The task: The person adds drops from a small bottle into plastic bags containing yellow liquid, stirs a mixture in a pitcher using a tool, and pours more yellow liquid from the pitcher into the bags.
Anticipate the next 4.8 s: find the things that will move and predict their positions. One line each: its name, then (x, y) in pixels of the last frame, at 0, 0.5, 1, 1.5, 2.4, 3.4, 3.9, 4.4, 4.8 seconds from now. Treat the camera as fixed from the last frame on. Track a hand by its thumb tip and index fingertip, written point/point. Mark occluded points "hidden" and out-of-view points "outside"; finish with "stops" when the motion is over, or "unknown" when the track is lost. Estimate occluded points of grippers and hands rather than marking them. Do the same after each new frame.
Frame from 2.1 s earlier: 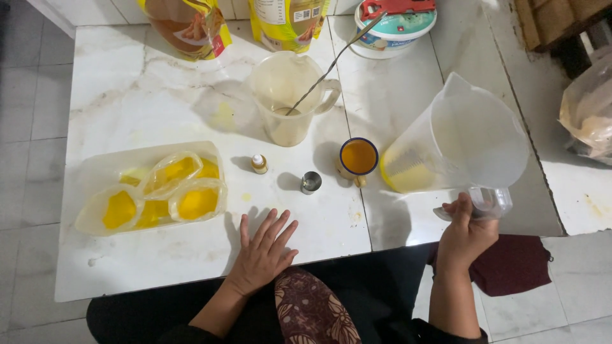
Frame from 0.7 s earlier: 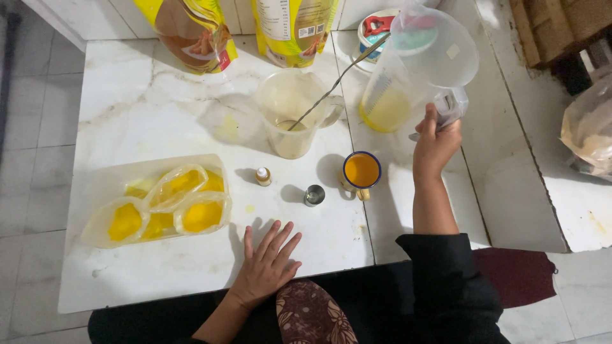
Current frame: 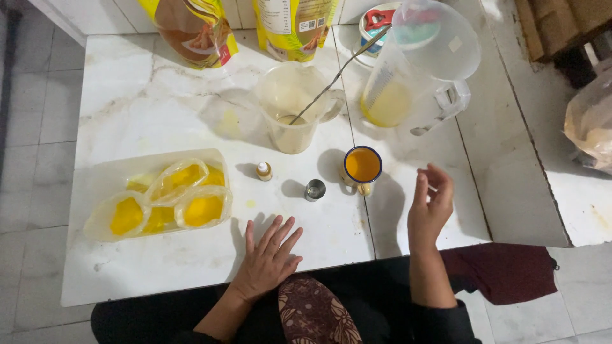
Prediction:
blue-rimmed enamel mug: (362, 167) (362, 167) (362, 167) (362, 166) (354, 169) (347, 173) stops
left hand: (302, 257)/(302, 230) (298, 256)/(298, 232) (300, 249)/(298, 221) (322, 207)/(307, 176) (323, 197)/(312, 176) stops
right hand: (424, 176)/(428, 168) (385, 202)/(388, 194) (379, 194)/(368, 192) (368, 188)/(356, 194) (365, 191)/(356, 202) (360, 195)/(350, 203) stops

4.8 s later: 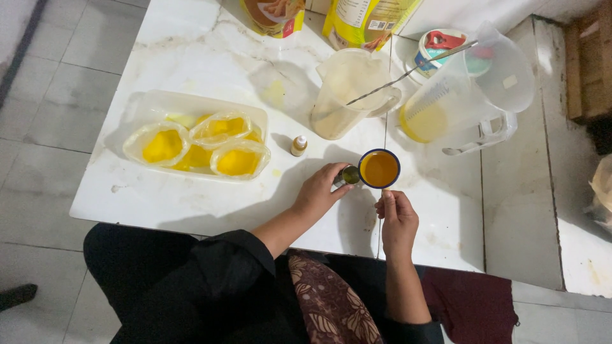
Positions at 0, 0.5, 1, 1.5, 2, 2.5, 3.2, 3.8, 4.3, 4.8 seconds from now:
left hand: (351, 186)/(348, 166) (351, 186)/(348, 166) (352, 186)/(348, 165) (351, 186)/(347, 165) (352, 186)/(348, 166) (352, 186)/(348, 166) (352, 186)/(348, 164) (347, 193)/(343, 163) (315, 220)/(315, 191) (239, 195)/(240, 185)
right hand: (390, 192)/(379, 198) (390, 192)/(378, 199) (388, 192)/(379, 199) (389, 193)/(378, 200) (389, 193)/(379, 200) (389, 193)/(378, 200) (389, 193)/(376, 200) (394, 190)/(383, 191) (364, 198)/(374, 189) (333, 181)/(354, 168)

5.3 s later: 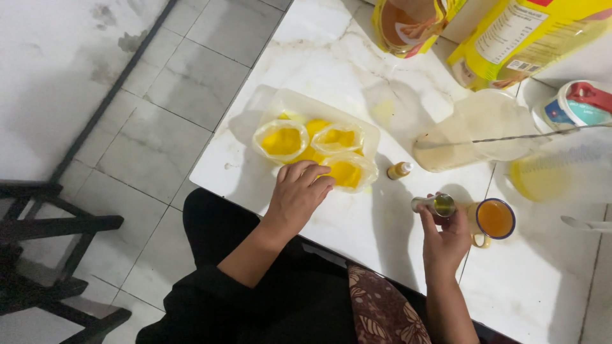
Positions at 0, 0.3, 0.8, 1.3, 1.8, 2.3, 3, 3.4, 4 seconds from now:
small steel jigger: (435, 204) (414, 184) (322, 148) (301, 140) (297, 139) (299, 138) stops
left hand: (330, 186)/(330, 184) (299, 162)/(299, 152) (265, 148)/(266, 139) (261, 146)/(260, 131) stops
right hand: (418, 206)/(440, 199) (392, 191)/(417, 172) (304, 160)/(324, 137) (291, 155)/(306, 133) (289, 153)/(303, 132) (291, 151)/(304, 130) stops

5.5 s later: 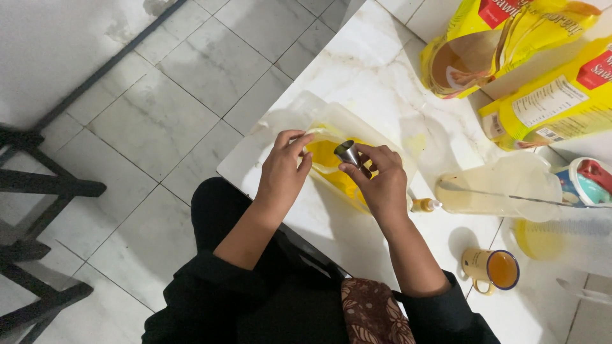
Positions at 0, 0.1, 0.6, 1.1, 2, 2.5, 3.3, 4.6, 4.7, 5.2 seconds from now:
small steel jigger: (352, 158) (352, 158) (352, 158) (352, 157) (354, 156) (354, 156) (364, 162) (459, 256) stops
left hand: (310, 156)/(311, 137) (310, 156)/(311, 137) (310, 156)/(311, 137) (310, 156)/(312, 137) (310, 156)/(311, 137) (310, 156)/(311, 137) (311, 157)/(315, 137) (441, 248)/(459, 229) (450, 261)/(467, 242) (449, 270)/(459, 241)
right hand: (341, 167)/(357, 147) (340, 166)/(356, 147) (343, 165)/(356, 147) (343, 165)/(358, 146) (344, 163)/(358, 145) (342, 161)/(355, 142) (352, 169)/(370, 149) (473, 279)/(503, 275) (498, 295)/(526, 294) (502, 301)/(498, 294)

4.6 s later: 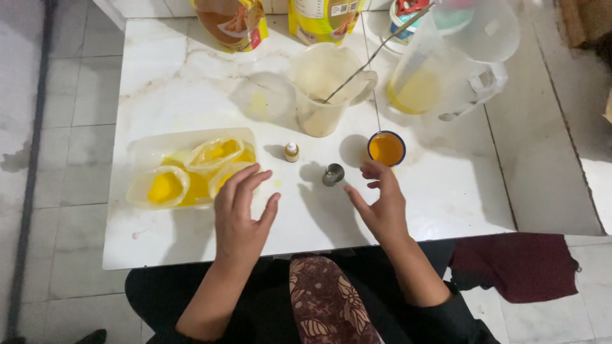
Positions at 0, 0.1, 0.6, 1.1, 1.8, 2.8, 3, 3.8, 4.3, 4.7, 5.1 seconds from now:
blue-rimmed enamel mug: (385, 151) (385, 151) (384, 152) (383, 153) (378, 154) (360, 158) stops
left hand: (277, 195)/(268, 173) (300, 197)/(293, 173) (334, 193)/(323, 164) (343, 183)/(333, 158) stops
right hand: (348, 187)/(367, 164) (373, 184)/(391, 166) (399, 179)/(396, 174) (392, 173)/(380, 177) (387, 175)/(376, 183) (373, 180)/(369, 185) stops

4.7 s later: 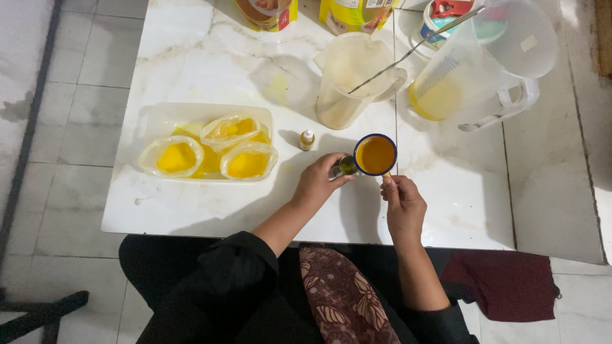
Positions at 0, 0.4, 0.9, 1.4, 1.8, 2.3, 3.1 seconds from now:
blue-rimmed enamel mug: (376, 156) (376, 156) (375, 156) (376, 156) (376, 156) (376, 156) (400, 143)
right hand: (388, 178)/(384, 184) (387, 178)/(385, 182) (388, 179)/(384, 182) (388, 178)/(387, 179) (389, 179)/(384, 183) (387, 179)/(388, 181) (406, 165)/(393, 170)

